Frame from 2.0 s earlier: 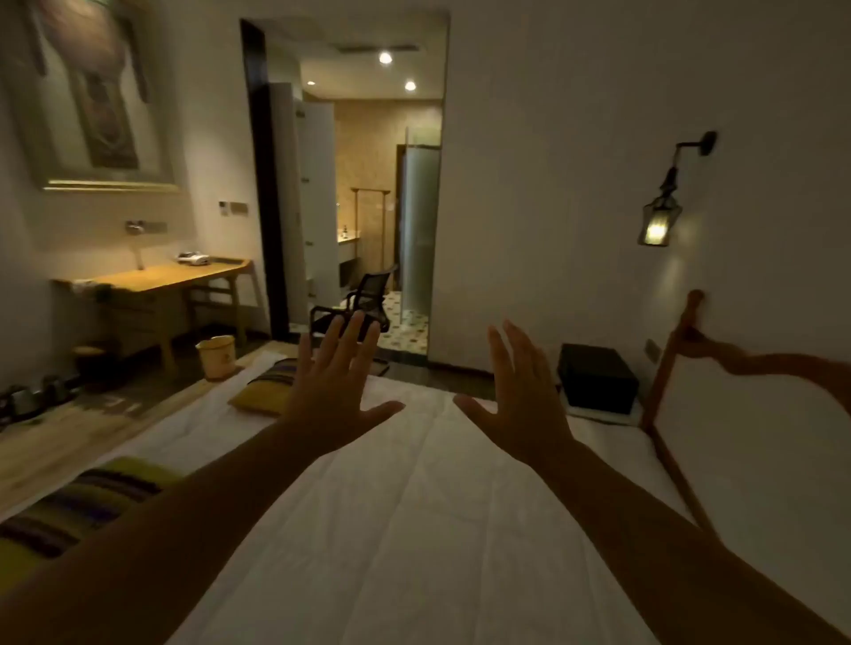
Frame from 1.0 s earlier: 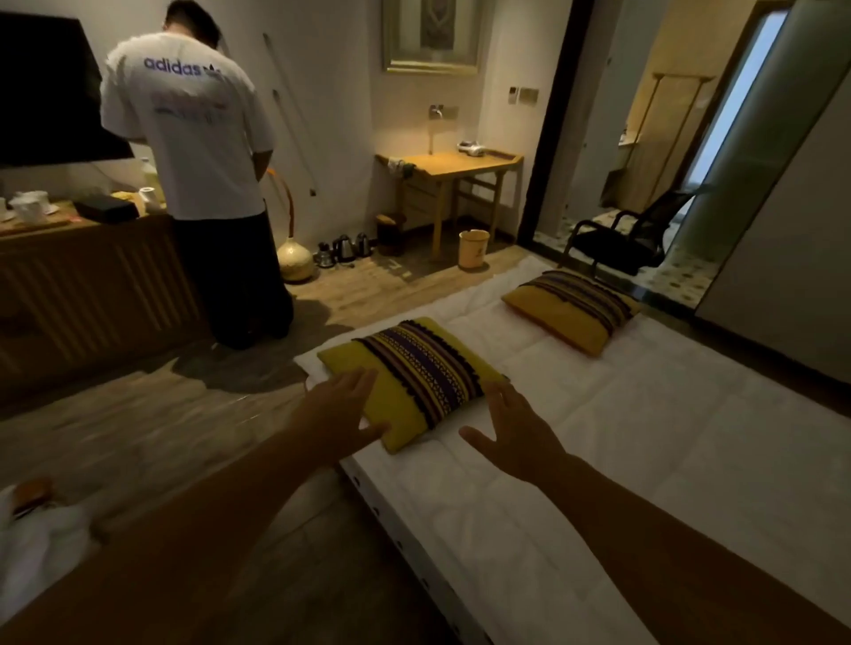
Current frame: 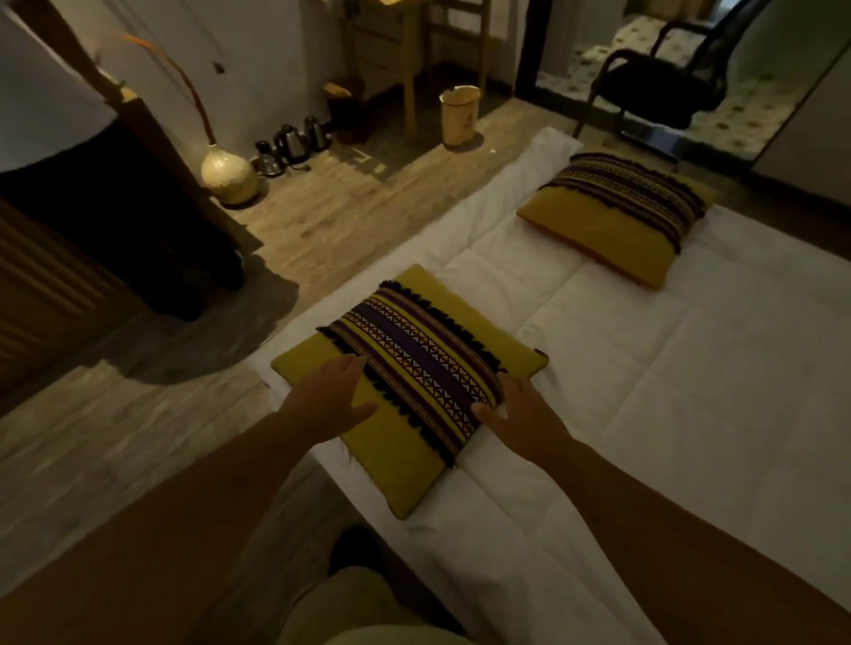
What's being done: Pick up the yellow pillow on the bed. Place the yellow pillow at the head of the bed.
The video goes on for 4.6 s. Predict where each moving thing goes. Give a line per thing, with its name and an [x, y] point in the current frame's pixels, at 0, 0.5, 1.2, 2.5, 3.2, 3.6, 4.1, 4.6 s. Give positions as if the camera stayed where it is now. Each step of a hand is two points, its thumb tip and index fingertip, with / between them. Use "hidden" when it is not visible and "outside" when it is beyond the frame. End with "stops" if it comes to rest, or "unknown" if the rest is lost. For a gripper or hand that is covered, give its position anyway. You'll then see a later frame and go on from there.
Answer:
olive-yellow pillow with purple patterned band: [412, 370] [412, 370] [411, 356] [425, 341] [423, 353] [425, 350] stops
left hand: [379, 402]/[363, 351] [374, 337]/[373, 305] [373, 323]/[376, 307] [375, 347]/[363, 336] [373, 366]/[350, 356] [376, 316]/[362, 291] [418, 302]/[418, 272] [423, 293]/[420, 288]
right hand: [472, 403]/[503, 371] [450, 371]/[484, 372] [454, 388]/[499, 413] [491, 318]/[506, 323] [486, 320]/[508, 328] [478, 365]/[513, 370] [459, 399]/[492, 435] [462, 399]/[476, 429]

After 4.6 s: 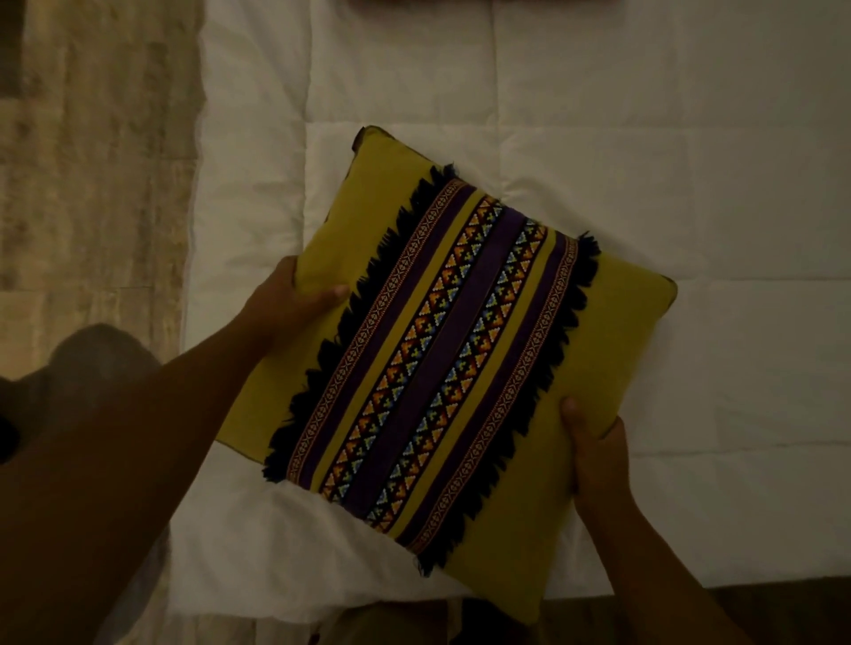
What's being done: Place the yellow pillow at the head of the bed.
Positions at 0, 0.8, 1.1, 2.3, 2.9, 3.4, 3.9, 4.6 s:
olive-yellow pillow with purple patterned band: [439, 359] [431, 388] [429, 384] hidden hidden hidden hidden hidden
left hand: [348, 288]/[313, 265] [312, 373]/[274, 360] [304, 366]/[298, 343] unknown
right hand: [567, 401]/[583, 400] [564, 353]/[578, 341] [570, 349]/[584, 333] unknown

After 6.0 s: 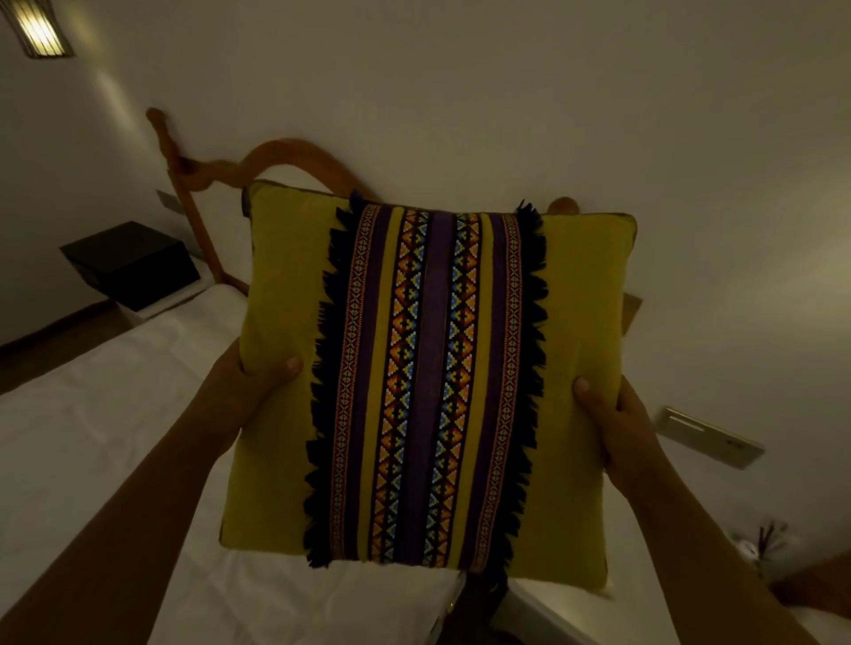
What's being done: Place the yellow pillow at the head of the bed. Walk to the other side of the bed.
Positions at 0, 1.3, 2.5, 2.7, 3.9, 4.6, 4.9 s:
olive-yellow pillow with purple patterned band: [425, 386] [396, 333] [410, 341] [407, 340] [368, 416] hidden hidden
left hand: [298, 361]/[287, 331] [352, 343]/[355, 330] [365, 354]/[361, 347] [356, 367]/[352, 356] outside unknown
right hand: [581, 381]/[583, 364] [464, 390]/[481, 378] [476, 410]/[488, 409] [477, 422]/[478, 417] outside unknown

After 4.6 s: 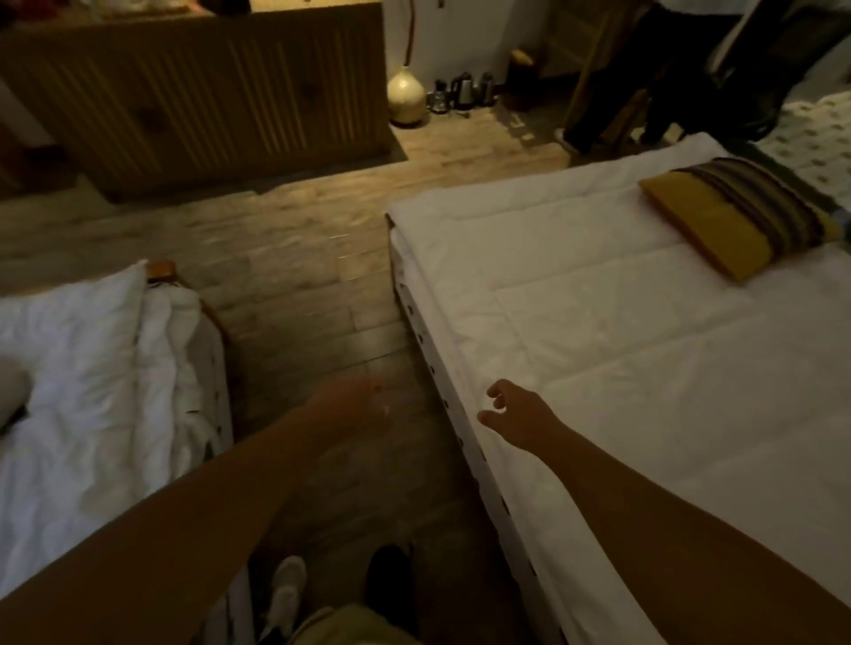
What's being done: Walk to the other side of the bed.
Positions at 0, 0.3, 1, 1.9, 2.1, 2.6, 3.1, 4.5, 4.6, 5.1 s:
left hand: [387, 410]/[381, 387] [352, 326]/[347, 317] [346, 179]/[339, 175] [388, 76]/[391, 74] [423, 67]/[428, 66] [516, 59]/[525, 62] [596, 44]/[606, 47] [801, 57]/[811, 65] [817, 63]/[828, 71] outside
right hand: [479, 415]/[490, 397] [439, 329]/[452, 317] [392, 184]/[403, 182] [416, 97]/[430, 108] [444, 86]/[457, 98] [530, 72]/[538, 84] [606, 57]/[612, 70] [796, 75]/[797, 90] [811, 83]/[812, 99] outside

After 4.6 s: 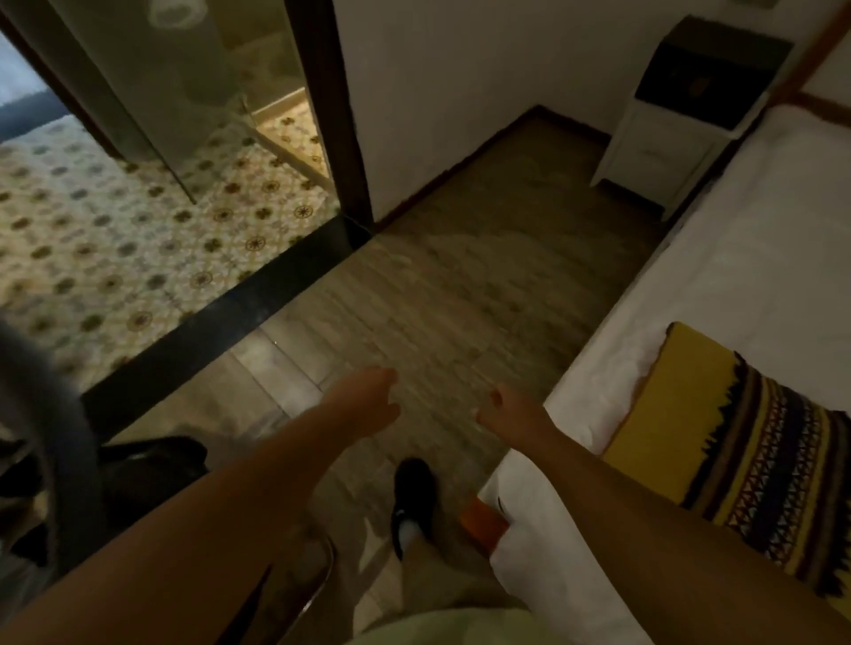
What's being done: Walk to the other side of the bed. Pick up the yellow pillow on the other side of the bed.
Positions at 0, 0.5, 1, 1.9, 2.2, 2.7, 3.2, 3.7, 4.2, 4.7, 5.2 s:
mustard-yellow pillow with purple patterned band: [778, 476] [778, 476] [778, 476] [778, 476] [778, 476] [765, 473] [752, 476] [800, 478] [777, 488] [784, 488] [803, 482]
left hand: [400, 404]/[394, 374] [471, 261]/[473, 247] [605, 238]/[615, 236] [801, 368]/[804, 373] [811, 392]/[816, 397] [789, 419]/[800, 412] [773, 426]/[796, 417] [782, 411]/[790, 400] [727, 423]/[696, 400] [729, 410]/[720, 387] [846, 431]/outside
right hand: [470, 411]/[487, 397] [525, 283]/[531, 293] [629, 288]/[649, 311] [762, 475]/[761, 505] [763, 505]/[767, 539] [747, 542]/[728, 585] [740, 541]/[724, 584] [833, 567]/[848, 602] outside outside [770, 537]/[752, 592]

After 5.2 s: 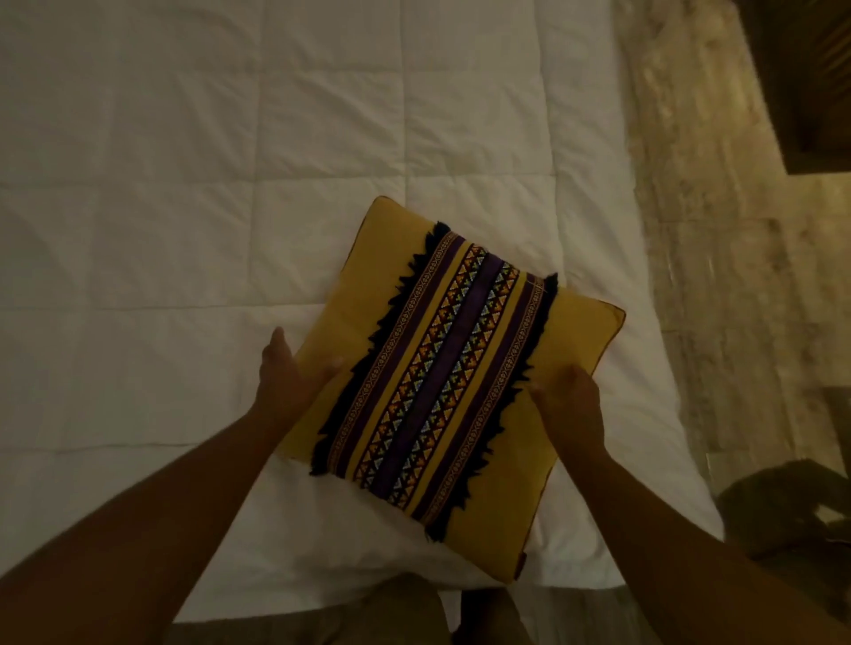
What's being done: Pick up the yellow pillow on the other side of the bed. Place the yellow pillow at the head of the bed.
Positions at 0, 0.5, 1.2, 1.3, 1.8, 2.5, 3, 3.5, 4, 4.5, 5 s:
mustard-yellow pillow with purple patterned band: [439, 372] [443, 373] [442, 395] [441, 394] [440, 390] [431, 354] [313, 406] outside outside outside hidden
left hand: [344, 360]/[278, 328] [368, 319]/[335, 301] [348, 382]/[332, 372] [350, 386]/[338, 373] [352, 380]/[336, 350] [263, 382]/[240, 306] outside outside unknown
right hand: [530, 383]/[574, 367] [531, 400]/[566, 409] [536, 362]/[562, 352] [530, 367]/[558, 356] [531, 372]/[538, 352] [588, 319]/[582, 280] [559, 302]/[537, 218] [58, 513]/[75, 387] outside unknown

